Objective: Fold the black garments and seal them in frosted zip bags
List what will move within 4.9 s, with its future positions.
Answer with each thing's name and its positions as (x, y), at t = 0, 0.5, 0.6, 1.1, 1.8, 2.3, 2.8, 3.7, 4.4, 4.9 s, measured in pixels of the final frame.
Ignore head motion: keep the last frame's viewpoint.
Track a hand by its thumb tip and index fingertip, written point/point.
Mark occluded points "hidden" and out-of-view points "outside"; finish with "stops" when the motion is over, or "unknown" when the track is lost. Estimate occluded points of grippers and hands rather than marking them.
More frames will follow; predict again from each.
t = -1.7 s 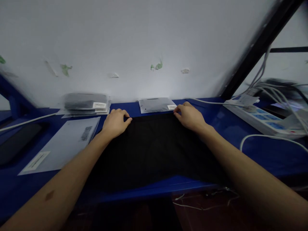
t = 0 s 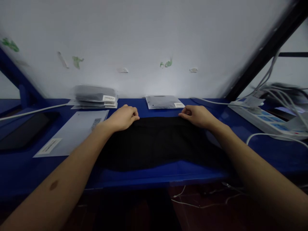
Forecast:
black garment: (156, 141) (157, 141) (157, 141) (156, 140) (156, 140) (153, 140) (153, 126) (150, 126) stops
left hand: (138, 118)/(137, 121) (138, 117)/(138, 120) (138, 117)/(138, 120) (138, 117)/(137, 120) (111, 157)/(113, 156) (102, 162)/(106, 160) (114, 116)/(115, 116) (115, 118)/(115, 118) stops
right hand: (180, 115)/(182, 117) (179, 115)/(181, 117) (179, 115)/(181, 117) (179, 115)/(181, 117) (207, 144)/(205, 144) (221, 164)/(210, 161) (187, 115)/(186, 117) (184, 116)/(187, 119) stops

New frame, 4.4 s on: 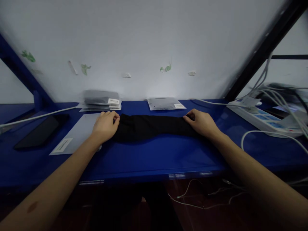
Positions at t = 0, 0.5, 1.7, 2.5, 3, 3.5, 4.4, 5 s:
black garment: (152, 125) (152, 126) (152, 126) (154, 125) (156, 124) (152, 125) (165, 133) (162, 131)
left hand: (118, 119)/(119, 120) (119, 119)/(119, 120) (119, 120)/(119, 121) (170, 146)/(164, 141) (169, 146)/(166, 140) (177, 158)/(174, 148) (169, 147)/(163, 156) (116, 125)/(114, 126)
right hand: (184, 117)/(187, 118) (185, 117)/(186, 118) (185, 117)/(186, 119) (184, 116)/(185, 117) (190, 108)/(188, 110) (161, 88)/(164, 90) (158, 121)/(156, 118) (164, 117)/(166, 116)

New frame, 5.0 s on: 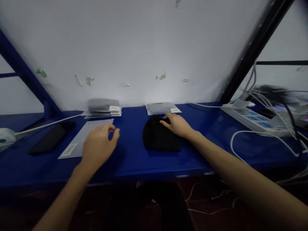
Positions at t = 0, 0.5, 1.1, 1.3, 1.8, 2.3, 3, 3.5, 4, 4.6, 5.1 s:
black garment: (160, 135) (160, 135) (172, 138) (176, 141) (147, 138) (146, 139) (151, 140) (157, 141) (155, 136) (155, 126) (145, 131)
frosted zip bag: (86, 136) (120, 129) (130, 125) (130, 126) (125, 123) (128, 121) (139, 119) (145, 123) (143, 121) (139, 121) (144, 120)
left hand: (117, 131)/(115, 131) (130, 139)/(130, 139) (136, 131)/(136, 131) (137, 132)/(136, 132) (132, 132)/(132, 134) (132, 122)/(131, 125) (136, 130)/(138, 129) (143, 138)/(142, 140) (142, 136)/(141, 138) (139, 134)/(142, 133) (134, 128)/(133, 127)
right hand: (161, 122)/(163, 121) (165, 120)/(166, 123) (173, 124)/(169, 124) (171, 124)/(166, 122) (141, 124)/(137, 121) (137, 136)/(133, 137) (144, 129)/(143, 130) (151, 131)/(150, 131) (155, 152)/(149, 141) (144, 137)/(143, 133) (157, 129)/(152, 119)

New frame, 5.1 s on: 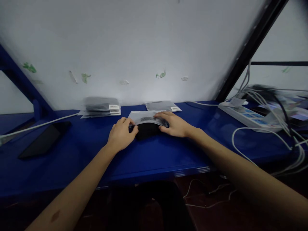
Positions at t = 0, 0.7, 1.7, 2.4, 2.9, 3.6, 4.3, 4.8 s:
frosted zip bag: (147, 118) (146, 120) (152, 122) (158, 119) (153, 118) (136, 138) (135, 143) (117, 114)
left hand: (135, 127)/(134, 126) (136, 127)/(135, 123) (141, 137)/(146, 127) (148, 133)/(148, 135) (139, 126)/(140, 130) (152, 128)/(151, 121) (136, 123)/(133, 121) (101, 94)/(100, 100)
right hand: (159, 128)/(153, 117) (158, 127)/(156, 121) (170, 121)/(165, 117) (150, 134)/(149, 132) (164, 117)/(164, 117) (167, 121)/(162, 118) (166, 119)/(163, 121) (165, 120)/(163, 121)

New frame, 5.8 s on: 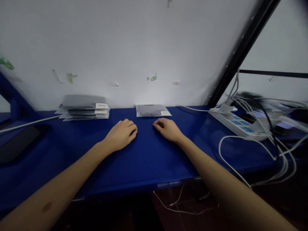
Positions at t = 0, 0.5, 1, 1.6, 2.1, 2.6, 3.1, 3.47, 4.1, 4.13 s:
frosted zip bag: (153, 110) (153, 110) (151, 111) (150, 111) (130, 130) (143, 152) (146, 154) (146, 153) (141, 147) (139, 146)
left hand: (137, 130)/(136, 132) (135, 130)/(136, 133) (134, 130)/(135, 133) (134, 130)/(134, 133) (130, 123)/(132, 119) (145, 143)/(147, 131) (151, 149)/(151, 133) (151, 146)/(150, 132) (144, 140)/(145, 129) (143, 140)/(144, 128)
right hand: (156, 125)/(154, 126) (153, 125)/(153, 126) (158, 117)/(159, 118) (167, 117)/(164, 114) (129, 148)/(134, 147) (147, 120)/(149, 125) (148, 124)/(150, 128) (153, 132)/(156, 137) (154, 130)/(153, 133) (153, 127)/(151, 130)

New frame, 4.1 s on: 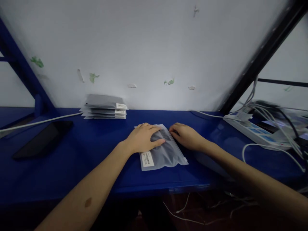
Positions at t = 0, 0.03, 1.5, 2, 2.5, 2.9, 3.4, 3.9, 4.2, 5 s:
frosted zip bag: (160, 148) (158, 147) (157, 140) (152, 141) (146, 140) (130, 143) (128, 143) (124, 142) (119, 140) (107, 141)
dark navy garment: hidden hidden (157, 142) (174, 127) (169, 125) (165, 126) (169, 125) (161, 127) (163, 122) (157, 126)
left hand: (164, 141)/(162, 129) (163, 140)/(161, 129) (158, 134)/(153, 123) (153, 134)/(150, 125) (152, 129)/(149, 133) (145, 124)/(140, 128) (145, 124)/(139, 128) (158, 135)/(157, 130) (151, 127)/(146, 132) (138, 127)/(135, 126)
right hand: (172, 131)/(169, 135) (169, 128)/(167, 131) (157, 131)/(162, 134) (176, 119)/(180, 119) (163, 124)/(166, 122) (170, 126)/(162, 127) (158, 128)/(159, 122) (163, 124)/(158, 118) (179, 111)/(177, 106) (179, 121)/(178, 122)

